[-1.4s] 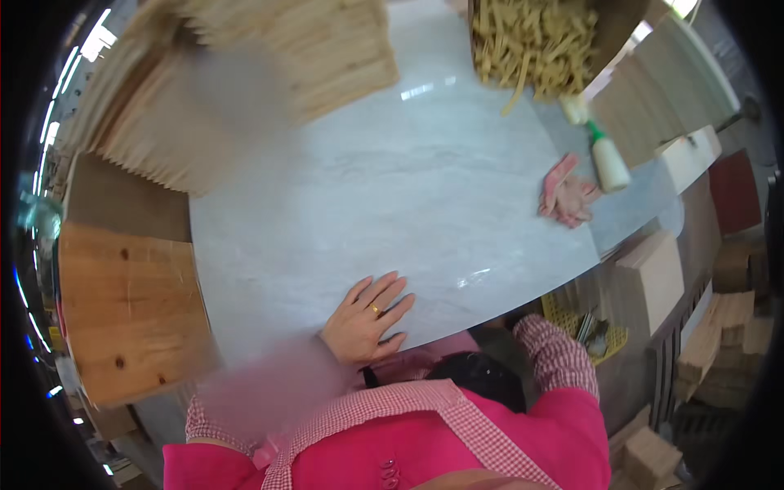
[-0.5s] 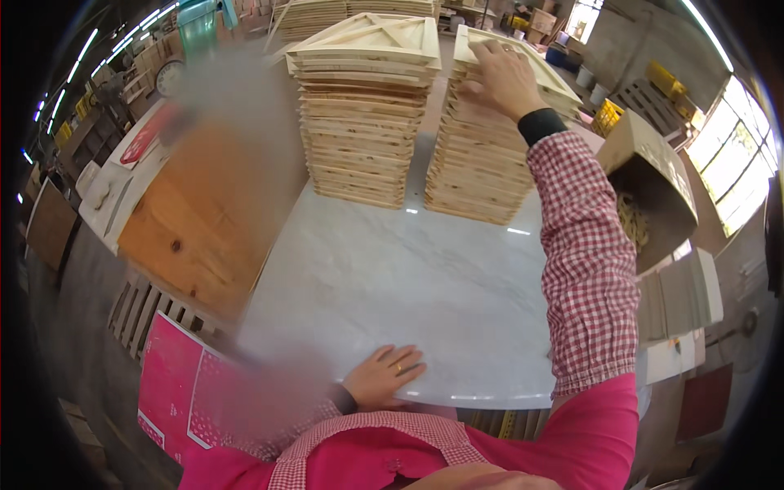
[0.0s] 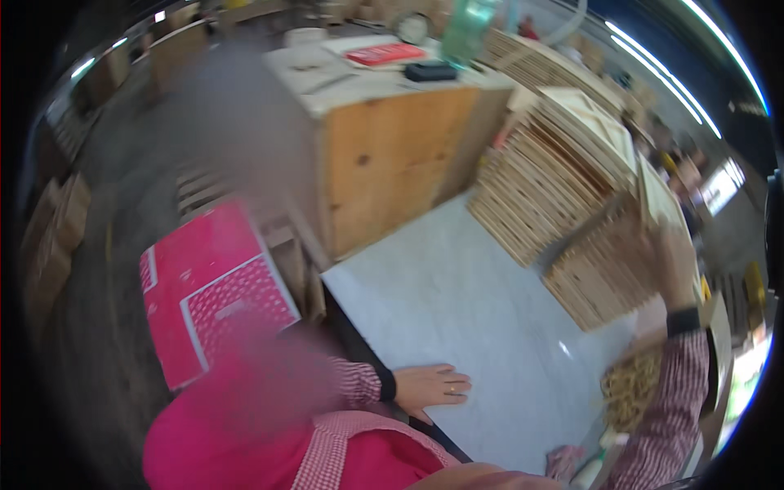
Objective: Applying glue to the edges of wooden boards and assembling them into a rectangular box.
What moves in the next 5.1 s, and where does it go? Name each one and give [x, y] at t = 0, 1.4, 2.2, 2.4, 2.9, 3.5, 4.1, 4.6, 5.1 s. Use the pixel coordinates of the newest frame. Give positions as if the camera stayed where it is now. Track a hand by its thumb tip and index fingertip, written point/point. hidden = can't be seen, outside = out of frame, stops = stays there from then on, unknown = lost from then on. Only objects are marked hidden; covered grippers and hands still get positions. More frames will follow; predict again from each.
white glue bottle with green nozzle: [590, 472] [590, 472] [590, 472] [590, 472] [595, 466] [588, 471] [588, 471] [592, 467] [608, 464]
pink rag: [564, 463] [564, 463] [564, 463] [564, 463] [564, 463] [592, 436] [570, 447] [562, 481] [562, 481]
narrow grooved wooden board with a dark knot: [659, 208] [482, 380] [448, 381] [451, 380] [457, 386] [465, 394] [465, 393] [465, 392] [450, 383]
left hand: [432, 421]/[467, 397] [481, 368]/[467, 353] [400, 403]/[405, 392] [396, 396]/[402, 387] [396, 398]/[397, 387] [401, 409]/[397, 403] [397, 404]/[395, 396] [398, 407]/[396, 400] [390, 394]/[391, 382]
right hand: [650, 239]/[660, 217] [428, 471]/[432, 465] [529, 354]/[541, 350] [527, 367]/[540, 360] [586, 464]/[595, 464] [585, 432]/[597, 437] [557, 446]/[565, 442] [583, 468]/[598, 466] [612, 469]/[614, 470]

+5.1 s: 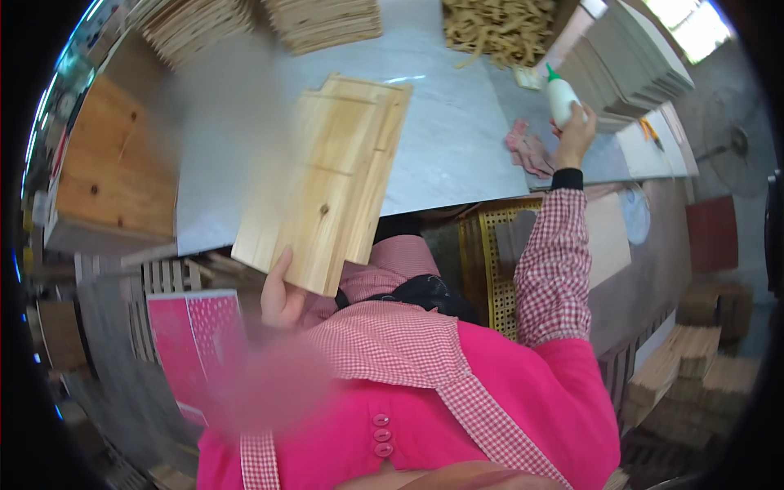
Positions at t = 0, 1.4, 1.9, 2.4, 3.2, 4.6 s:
white glue bottle with green nozzle: [564, 102] [453, 80] [354, 80] [420, 95] [311, 139] [410, 164]
right hand: [571, 101]/[579, 103] [447, 76]/[470, 60] [348, 71]/[378, 61] [414, 88]/[442, 76] [301, 137]/[330, 115] [413, 158]/[428, 143]

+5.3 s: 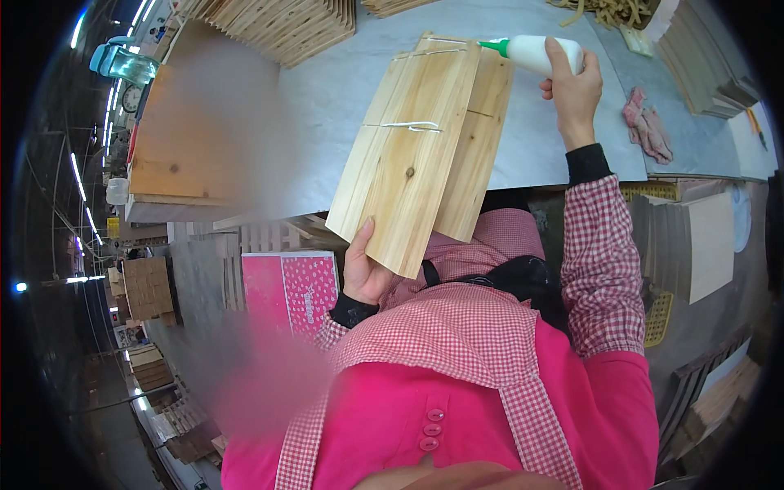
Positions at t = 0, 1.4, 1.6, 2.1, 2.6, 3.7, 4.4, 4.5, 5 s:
white glue bottle with green nozzle: [541, 54] [500, 158] [541, 134] [553, 106] [441, 89] [572, 76] [557, 77] [550, 101] [520, 190]
narrow grooved wooden board with a dark knot: [402, 153] [382, 146] [339, 116] hidden hidden hidden hidden hidden hidden
narrow grooved wooden board: [475, 153] [475, 153] [475, 153] [475, 153] [475, 153] [437, 128] [433, 126] [429, 124] [423, 122]
left hand: [368, 220]/[387, 207] [359, 197]/[370, 176] [304, 205]/[320, 180] outside [320, 144]/[334, 134] [391, 184]/[412, 173] [391, 179]/[411, 168] [389, 171]/[409, 159] [390, 165]/[407, 151]
right hand: [550, 41]/[562, 52] [511, 163]/[522, 138] [573, 129]/[573, 102] [582, 101]/[577, 91] [437, 83]/[463, 65] [584, 66]/[588, 74] [566, 63]/[575, 71] [561, 84]/[570, 89] [524, 182]/[539, 160]

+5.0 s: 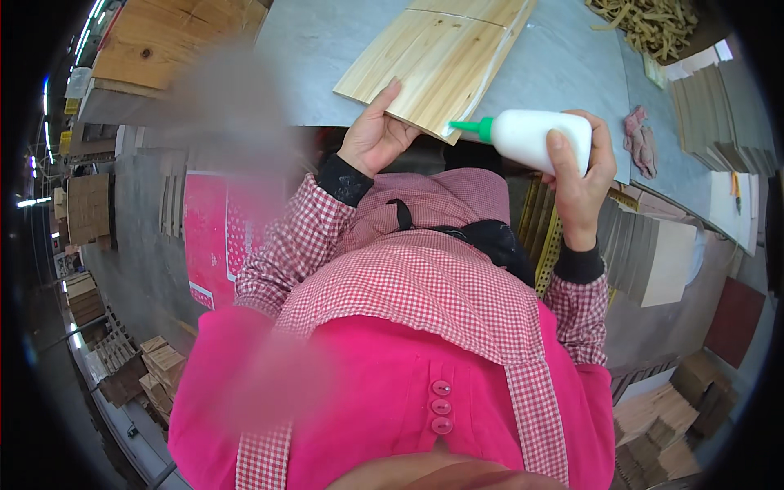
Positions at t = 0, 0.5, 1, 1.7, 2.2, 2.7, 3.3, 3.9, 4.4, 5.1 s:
white glue bottle with green nozzle: [539, 138] [586, 78] [589, 62] [595, 67] [581, 55] [619, 54] [663, 109] [596, 50] stops
narrow grooved wooden board: [439, 55] [358, 36] [355, 30] [355, 30] [355, 30] [355, 30] [355, 30] [355, 30] [362, 59] [321, 54]
wide grooved wooden board: hidden hidden hidden hidden hidden outside [476, 85] [491, 113] stops
left hand: [396, 83]/[413, 77] [321, 83]/[338, 74] unknown
right hand: [548, 132]/[562, 119] [612, 84]/[607, 78] [622, 73]/[611, 66] [627, 74]/[614, 68] [613, 59]/[600, 54] [651, 64]/[631, 48] [699, 137]/[666, 107] [617, 51]/[611, 49] stops

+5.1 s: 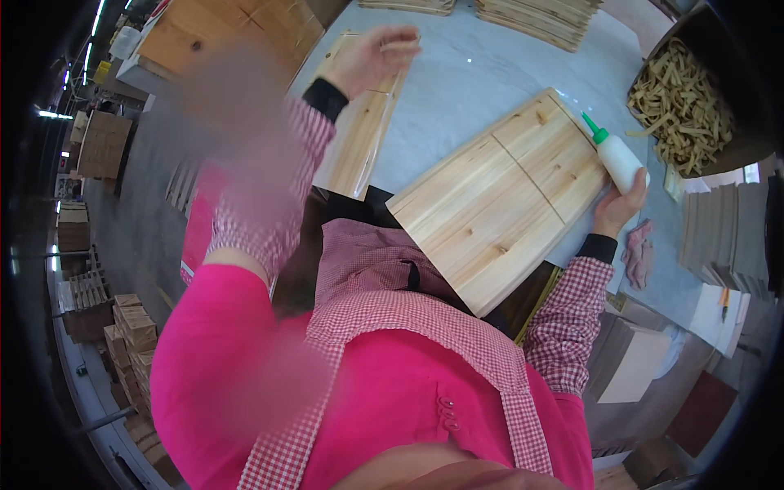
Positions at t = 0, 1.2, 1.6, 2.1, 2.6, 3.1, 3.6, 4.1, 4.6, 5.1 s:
white glue bottle with green nozzle: [620, 163] [619, 145] [610, 174] [551, 159] [617, 250] [649, 194] [643, 199] [582, 291] [619, 235] [672, 150]
wide grooved wooden board: [502, 202] [496, 188] [489, 187] [485, 194] [486, 188] [486, 172] [486, 157] [487, 142] [484, 140] [480, 137]
left hand: [392, 34]/[413, 40] [429, 237]/[423, 236] [430, 234]/[428, 224] [432, 238]/[437, 224] [439, 222]/[450, 210] unknown
right hand: [643, 171]/[636, 163] [623, 140]/[641, 136] [623, 168]/[628, 167] [559, 154]/[579, 150] [631, 250]/[638, 245] [670, 198]/[661, 199] [662, 200]/[658, 200] [608, 294]/[614, 277] [639, 237]/[643, 225] [686, 161]/[686, 164]

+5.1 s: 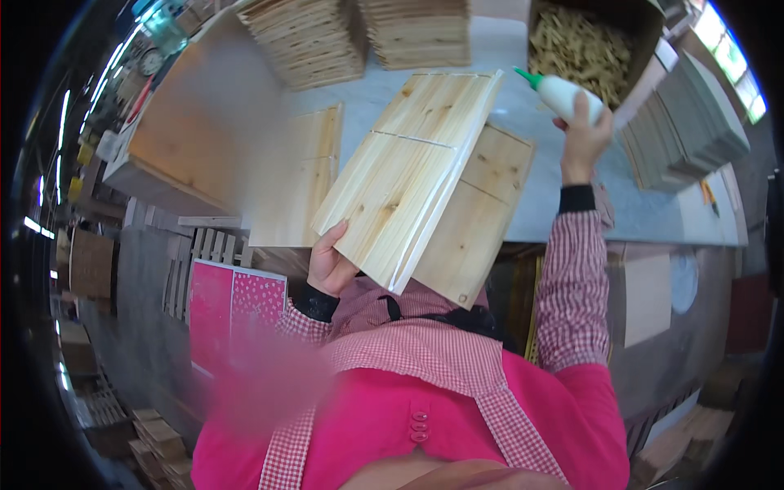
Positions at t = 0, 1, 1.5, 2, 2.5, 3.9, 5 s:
white glue bottle with green nozzle: [567, 98] [517, 130] [544, 139] [482, 163] [537, 199] [575, 136] [536, 283]
wide grooved wooden board with corner knot: [480, 214] [480, 214] [442, 214] [438, 215] [441, 211] [448, 194] [438, 197]
left hand: [342, 226]/[363, 210] [278, 118]/[304, 109] [384, 264]/[402, 265] [413, 256]/[426, 249] [411, 256]/[423, 246] [392, 247]/[409, 237] [397, 231]/[411, 216]
right hand: [582, 98]/[588, 103] [519, 120]/[535, 123] [542, 132]/[559, 127] [488, 155]/[503, 151] [534, 194]/[553, 181] [589, 129]/[589, 136] [551, 275]/[562, 254]

